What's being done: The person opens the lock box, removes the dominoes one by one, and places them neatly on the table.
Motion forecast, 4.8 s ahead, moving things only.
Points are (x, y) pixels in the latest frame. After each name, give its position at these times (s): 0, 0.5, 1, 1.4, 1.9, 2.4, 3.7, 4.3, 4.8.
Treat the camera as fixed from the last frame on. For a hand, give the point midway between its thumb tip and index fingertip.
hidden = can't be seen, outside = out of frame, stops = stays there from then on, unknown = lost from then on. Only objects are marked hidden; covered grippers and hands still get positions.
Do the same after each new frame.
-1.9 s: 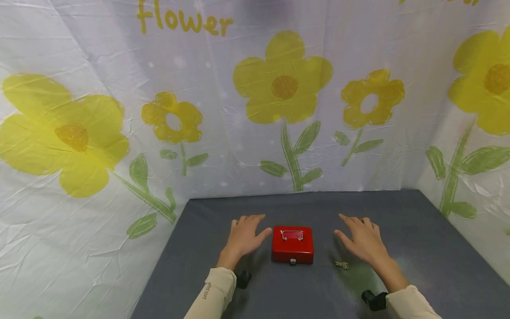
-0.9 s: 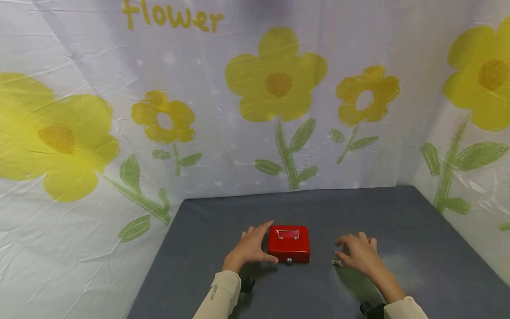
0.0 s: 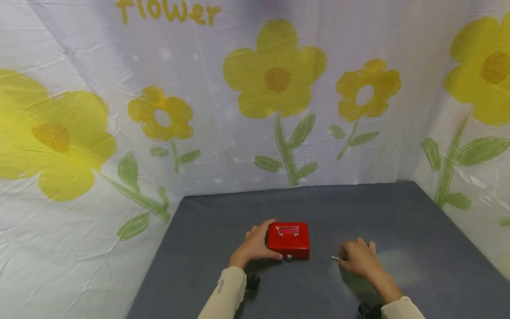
small silver keys on a ring: (337, 259) (337, 260) (335, 257) (334, 258) (328, 259) (313, 262) (295, 261) stops
right hand: (333, 261) (334, 261) (332, 258) (333, 259) (328, 259) (312, 260) (292, 262) (291, 262) (288, 263)

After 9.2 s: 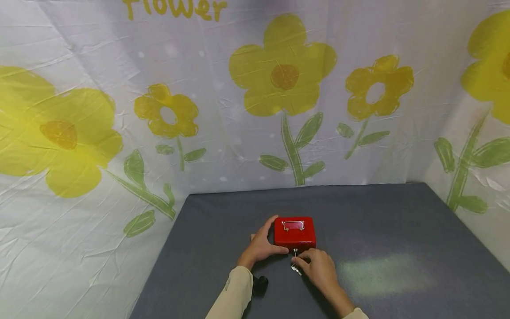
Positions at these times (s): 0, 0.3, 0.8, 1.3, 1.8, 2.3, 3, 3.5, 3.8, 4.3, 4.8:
right hand: (289, 260) (289, 258) (290, 258) (289, 258) (294, 256) (295, 256) (308, 239) (303, 232) stops

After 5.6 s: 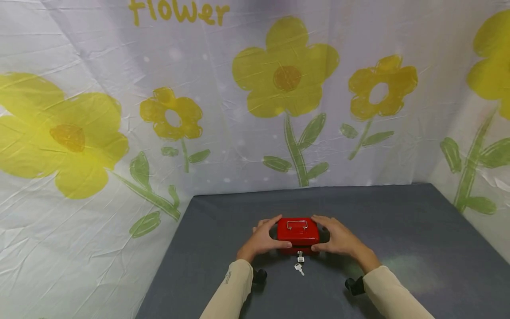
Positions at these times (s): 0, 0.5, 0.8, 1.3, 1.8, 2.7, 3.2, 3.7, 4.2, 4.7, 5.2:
left hand: (281, 228) (281, 227) (282, 225) (280, 220) (279, 213) (274, 209) (273, 211) (278, 231) (279, 237) stops
right hand: (306, 232) (306, 229) (307, 227) (306, 221) (305, 218) (306, 216) (310, 217) (312, 226) (311, 228) (311, 228) (297, 234)

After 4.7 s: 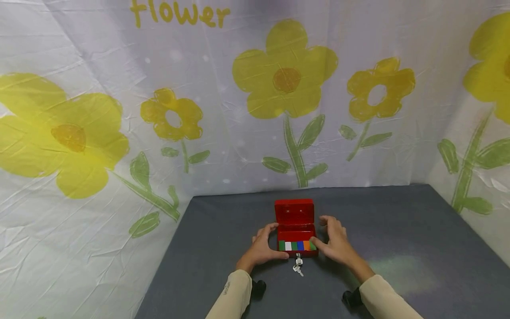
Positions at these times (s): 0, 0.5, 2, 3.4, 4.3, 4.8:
right hand: (310, 228) (297, 234) (280, 244) (277, 251) stops

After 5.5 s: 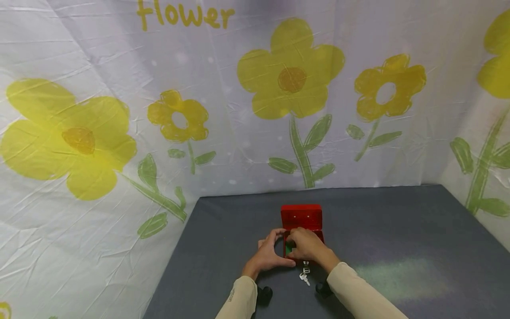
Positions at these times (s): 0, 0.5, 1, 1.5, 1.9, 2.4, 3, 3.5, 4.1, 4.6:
green domino: (289, 250) (289, 249) (290, 248) (289, 247) (290, 246) (291, 245) (293, 245) (294, 244) stops
right hand: (283, 251) (282, 251) (282, 249) (281, 248) (282, 248) (283, 247) (285, 246) (286, 246) (288, 245) (289, 244)

